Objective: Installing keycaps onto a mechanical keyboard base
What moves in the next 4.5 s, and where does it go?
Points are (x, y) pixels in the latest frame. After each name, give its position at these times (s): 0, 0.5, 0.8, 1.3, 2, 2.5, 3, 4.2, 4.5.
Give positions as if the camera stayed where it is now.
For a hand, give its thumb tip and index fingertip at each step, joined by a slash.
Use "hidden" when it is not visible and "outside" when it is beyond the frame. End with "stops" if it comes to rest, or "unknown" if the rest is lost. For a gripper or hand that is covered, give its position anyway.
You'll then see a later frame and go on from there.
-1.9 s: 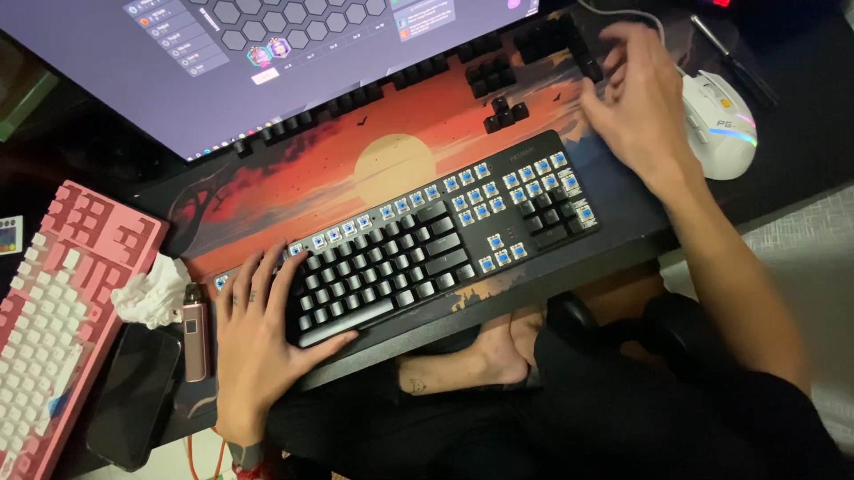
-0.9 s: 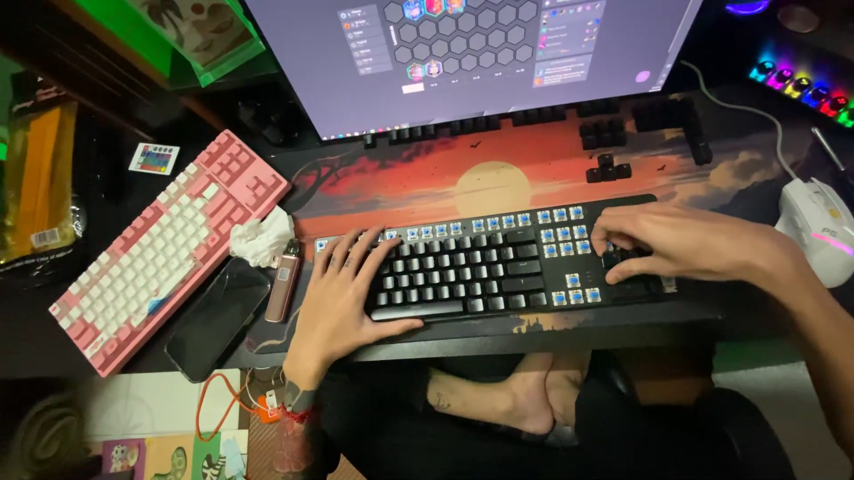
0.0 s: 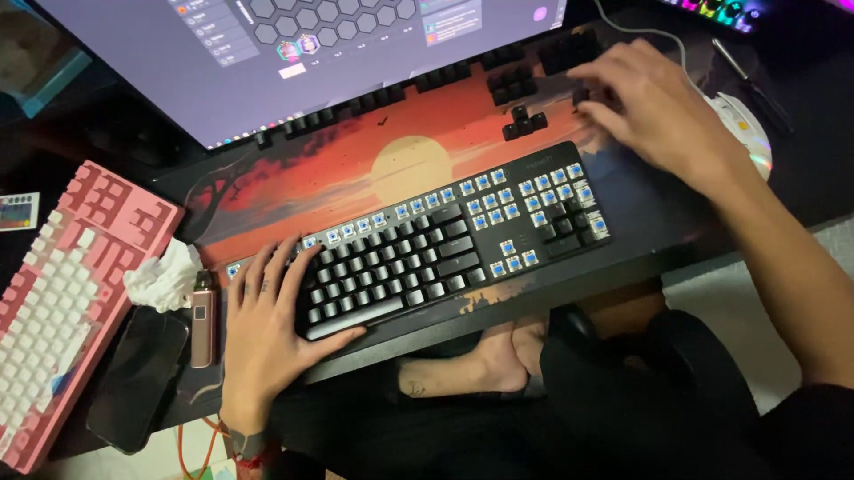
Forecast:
black keycap: (582, 96) (558, 78) (557, 75) (557, 76) (560, 75) (561, 81) (561, 81) hidden hidden
black keycap: (554, 212) (554, 212) (554, 212) (554, 212) (554, 212) (557, 214) (558, 213) (583, 68) (581, 66)
right hand: (588, 110)/(574, 82) (569, 90)/(559, 65) (569, 89)/(558, 62) (570, 89)/(559, 60) (574, 92)/(568, 64) (577, 228)/(562, 210) (568, 234)/(570, 212) (587, 84)/(582, 57) (589, 83)/(580, 53)

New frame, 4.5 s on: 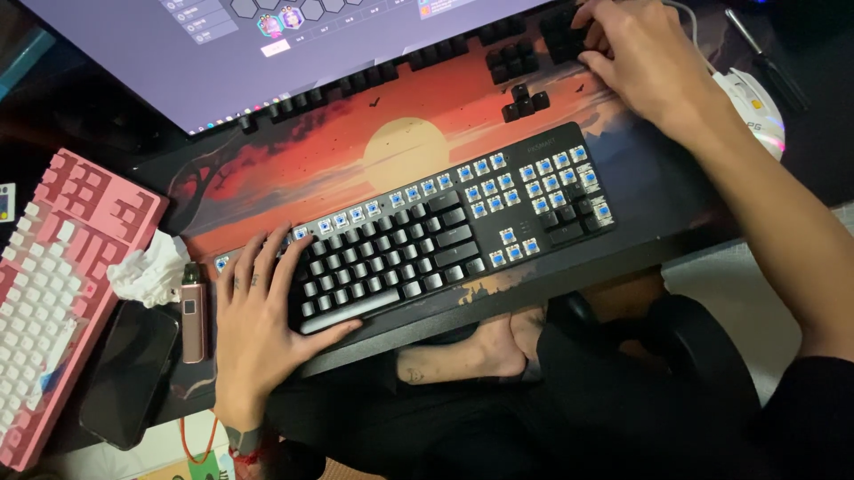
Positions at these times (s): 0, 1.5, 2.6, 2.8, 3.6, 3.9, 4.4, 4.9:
right hand: (591, 56)/(581, 23) (593, 58)/(583, 37) (594, 56)/(585, 34) (592, 57)/(579, 35) (592, 60)/(579, 42) (591, 61)/(577, 43) (593, 61)/(582, 40) (589, 63)/(586, 40)

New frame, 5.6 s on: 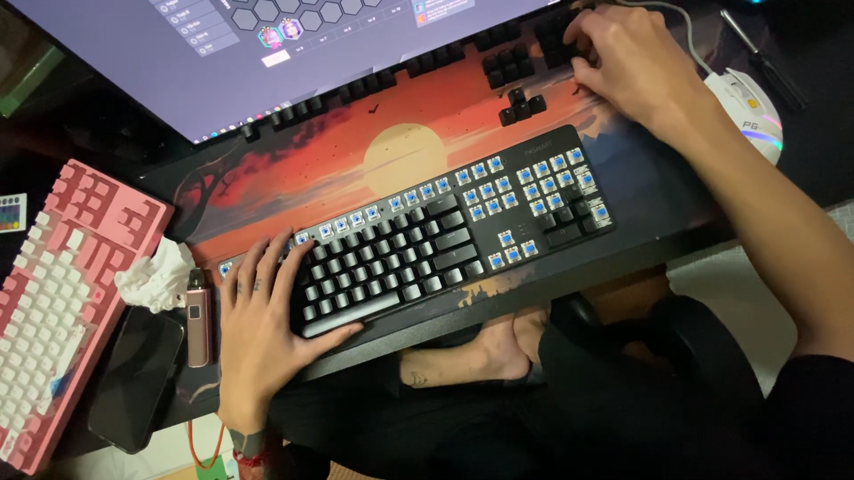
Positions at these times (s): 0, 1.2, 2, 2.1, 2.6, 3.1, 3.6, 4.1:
black keycap: (568, 195) (572, 192) (601, 39) (605, 29) (598, 36) (593, 40) stops
right hand: (583, 59)/(575, 39) (585, 217)/(590, 193) (613, 53)/(594, 21) (615, 46)/(605, 16) (603, 47)/(598, 27) (599, 52)/(592, 27) (600, 51)/(589, 28) (602, 51)/(585, 30)

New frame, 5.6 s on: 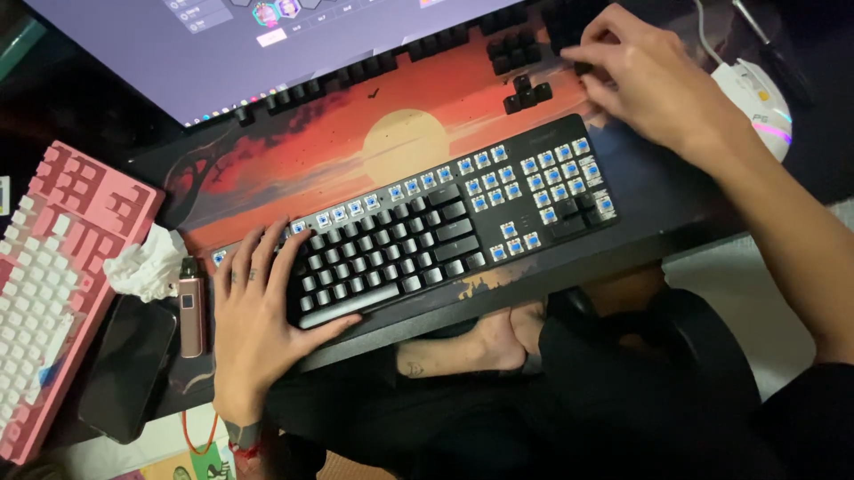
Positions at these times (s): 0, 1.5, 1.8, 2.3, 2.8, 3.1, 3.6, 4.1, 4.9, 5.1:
right hand: (592, 78)/(568, 52) (578, 67)/(570, 52) (555, 68)/(550, 52) (515, 81)/(512, 67) (515, 79)/(512, 66) (517, 81)/(514, 68) (520, 82)/(516, 69) (537, 105)/(521, 81) (539, 97)/(521, 70) (550, 96)/(539, 66)

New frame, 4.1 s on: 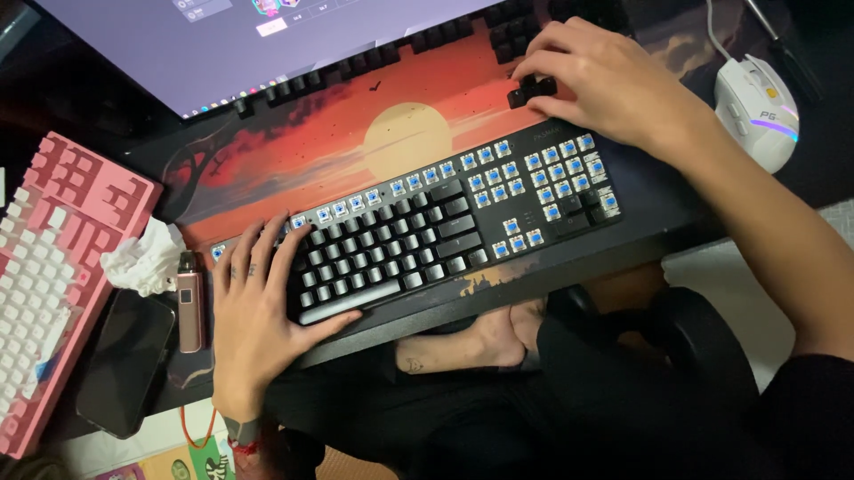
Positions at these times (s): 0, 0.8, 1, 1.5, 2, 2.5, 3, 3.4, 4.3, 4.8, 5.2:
white RGB gaming mouse: (758, 111) (758, 111) (758, 111) (758, 111) (758, 111) (758, 111) (731, 106) (704, 123) (717, 121) (709, 120) (709, 117)
left hand: (361, 313)/(301, 224) (359, 313)/(302, 225) (359, 313)/(301, 226) (360, 314)/(299, 226) (355, 314)/(294, 225) (352, 318)/(291, 230) (348, 315)/(284, 228) (356, 315)/(336, 259) (366, 307)/(349, 270) stops
right hand: (543, 101)/(527, 77) (546, 94)/(528, 66) (557, 93)/(546, 62) (563, 89)/(538, 55) (531, 100)/(520, 65) (513, 109)/(503, 84) (711, 116)/(745, 62) (699, 134)/(707, 91) (713, 127)/(725, 82) (698, 129)/(708, 88) (701, 118)/(712, 79)

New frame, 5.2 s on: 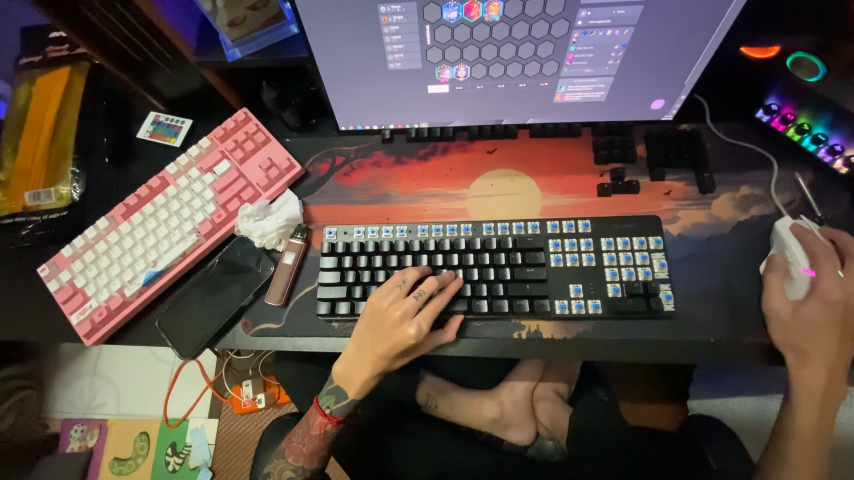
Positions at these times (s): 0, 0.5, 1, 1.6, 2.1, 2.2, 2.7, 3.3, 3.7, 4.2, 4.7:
white RGB gaming mouse: (793, 257) (790, 255) (791, 258) (788, 259) (784, 268) (783, 268) (786, 270) (797, 269) (772, 257) (807, 261) (822, 265)
left hand: (457, 311)/(459, 275) (457, 312)/(458, 277) (455, 309)/(464, 280) (458, 311)/(465, 282) (460, 311)/(464, 281) (460, 311)/(463, 281) (460, 312)/(465, 283) (461, 314)/(467, 285) (457, 310)/(462, 279) (473, 310)/(484, 277) (469, 314)/(480, 283)
right hand: (781, 259)/(797, 230) (777, 260)/(799, 227) (781, 265)/(801, 229) (777, 267)/(799, 231) (775, 278)/(788, 239) (775, 278)/(788, 239) (777, 283)/(791, 244) (788, 277)/(804, 243) (761, 266)/(776, 232) (762, 280)/(772, 249) (650, 323)/(651, 288)

